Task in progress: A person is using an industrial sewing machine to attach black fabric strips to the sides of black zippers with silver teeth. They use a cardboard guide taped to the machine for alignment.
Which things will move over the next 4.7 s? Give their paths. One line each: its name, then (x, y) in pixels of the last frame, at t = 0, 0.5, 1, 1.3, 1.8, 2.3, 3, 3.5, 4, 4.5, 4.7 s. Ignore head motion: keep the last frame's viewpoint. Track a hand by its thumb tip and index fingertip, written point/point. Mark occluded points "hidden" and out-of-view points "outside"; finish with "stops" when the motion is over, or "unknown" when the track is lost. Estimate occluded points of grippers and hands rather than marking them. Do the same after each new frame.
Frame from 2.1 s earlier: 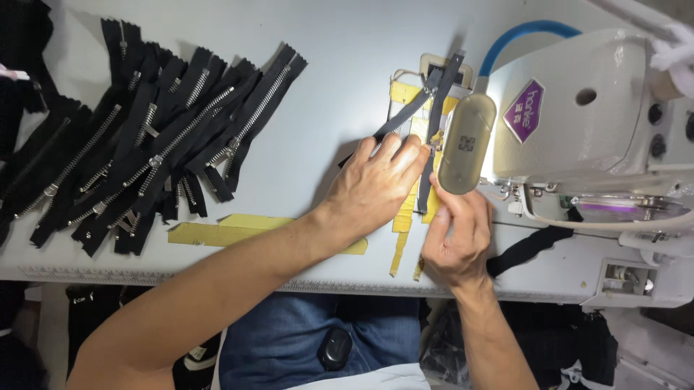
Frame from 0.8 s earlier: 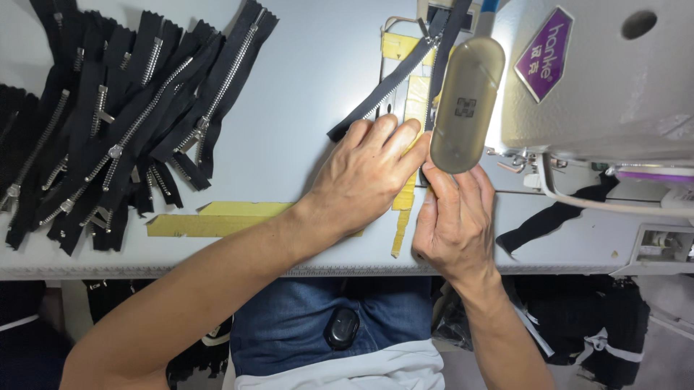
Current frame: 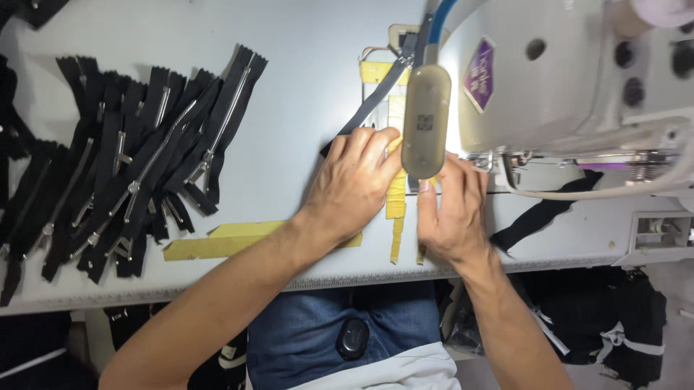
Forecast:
black zipper with silver teeth: (399, 71) (405, 101) (406, 93) (405, 99) (398, 102) (393, 79) (378, 106) (390, 78) (388, 79) (388, 81) (384, 72)
left hand: (380, 159)/(406, 146) (389, 153)/(406, 136) (390, 154)/(406, 130) (380, 152)/(400, 129) (366, 164)/(379, 151) (396, 176)/(405, 163) (401, 179)/(415, 166) (398, 177)/(397, 177) (397, 178)/(394, 179) (398, 185)/(396, 184) (397, 179)/(392, 183)
right hand: (426, 181)/(429, 163) (436, 172)/(432, 147) (424, 176)/(416, 147) (431, 182)/(420, 158) (423, 200)/(433, 177) (417, 192)/(417, 181) (428, 202)/(423, 181) (425, 194)/(417, 170) (423, 194)/(421, 169) (423, 191)/(418, 171) (426, 193)/(416, 174)

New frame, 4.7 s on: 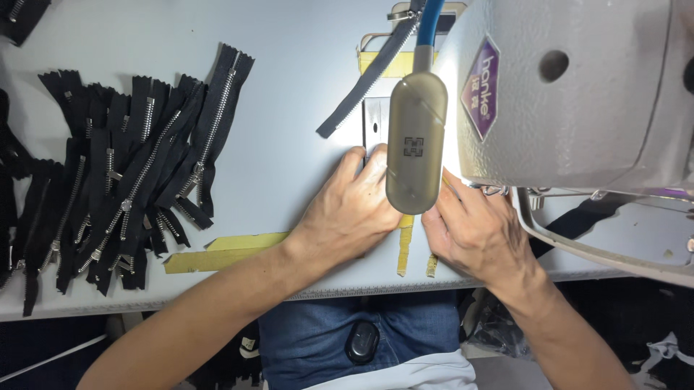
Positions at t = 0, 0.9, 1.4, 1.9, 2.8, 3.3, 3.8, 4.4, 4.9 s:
black zipper with silver teeth: (380, 63) (380, 50) (379, 53) (376, 56) (414, 30) (407, 1) outside (303, 151) (310, 249)
left hand: (399, 184)/(395, 188) (385, 172)/(393, 171) (381, 162)/(390, 166) (385, 169)/(396, 153) (381, 156)/(406, 142) (360, 110)/(387, 80) (286, 62)/(318, 30) (280, 220)/(272, 190) (299, 261)/(273, 236)
right hand: (434, 198)/(423, 177) (441, 192)/(429, 175) (445, 187)/(425, 171) (445, 191)/(438, 197) (444, 186)/(442, 177) (435, 181)/(445, 179) (433, 185)/(432, 177) (345, 179)/(330, 155) (300, 328)/(303, 304)

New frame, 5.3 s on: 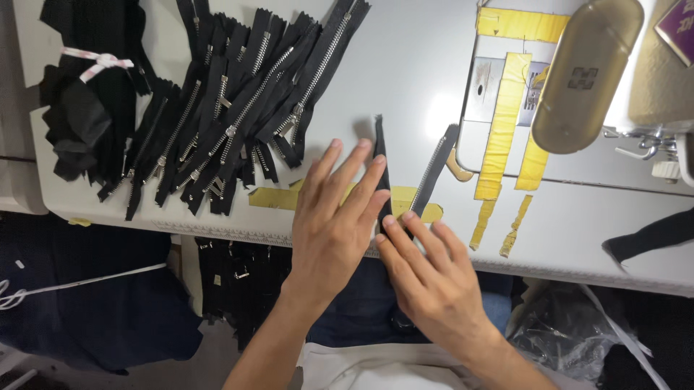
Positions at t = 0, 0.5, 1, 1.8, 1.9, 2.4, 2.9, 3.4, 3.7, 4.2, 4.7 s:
black zipper with silver teeth: (385, 200) (381, 204) (412, 222) (401, 203) (398, 201) (383, 210) (387, 206) stops
black fabric strip: (664, 233) (664, 233) (664, 233) (664, 233) (664, 233) (664, 233) (577, 356) (529, 307) (485, 354) (457, 316) (466, 245)
left hand: (387, 190)/(383, 162) (379, 155)/(386, 143) (382, 184)/(393, 142) (402, 111)/(393, 62) (417, 106)/(412, 57) (418, 271)/(434, 261) outside/(614, 331) (518, 357)/(505, 332) (465, 369)/(459, 354) (413, 331)/(425, 313) (387, 256)/(400, 238)
right hand: (389, 254)/(380, 237) (380, 261)/(372, 243) (377, 272)/(370, 247) (391, 285)/(371, 255) (412, 286)/(389, 257) (642, 272)/(679, 260) outside/(672, 389) (558, 336)/(566, 272) (503, 376)/(495, 352) (507, 351)/(510, 337) (549, 270)/(549, 263)

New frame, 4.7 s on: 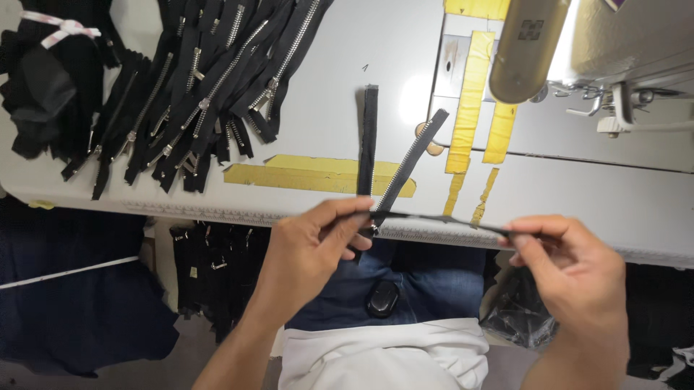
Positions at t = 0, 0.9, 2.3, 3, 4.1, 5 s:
black fabric strip: (439, 220) (447, 211) (461, 216) (483, 240) (504, 249) (494, 240)
left hand: (362, 220)/(374, 204) (367, 198)/(383, 194) (468, 207)/(467, 180) (482, 233)/(489, 221) (504, 257)/(496, 238) (477, 240)/(474, 238)
right hand: (514, 235)/(514, 228) (547, 228)/(543, 217) (462, 217)/(455, 207) (498, 223)/(492, 212) (576, 217)/(572, 214) (572, 217)/(569, 215)

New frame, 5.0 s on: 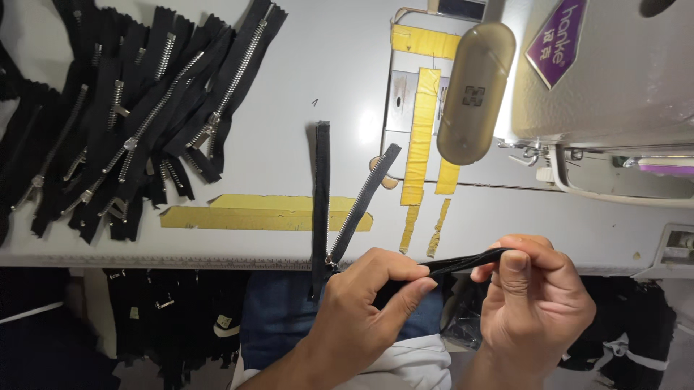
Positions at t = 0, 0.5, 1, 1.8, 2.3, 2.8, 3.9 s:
black fabric strip: (445, 266) (442, 267) (445, 242) (469, 224) (451, 240) (449, 230) (419, 221)
left hand: (427, 285)/(424, 281) (424, 274)/(416, 253) (434, 249)/(428, 239) (449, 226)/(443, 224) (445, 233)/(434, 235) (443, 223)/(431, 228) (457, 272)/(462, 232)
right hand: (512, 253)/(510, 249) (518, 270)/(513, 265) (495, 234)/(507, 223) (478, 239)/(497, 208) (481, 246)/(478, 234) (487, 236)/(487, 233) (482, 268)/(464, 239)

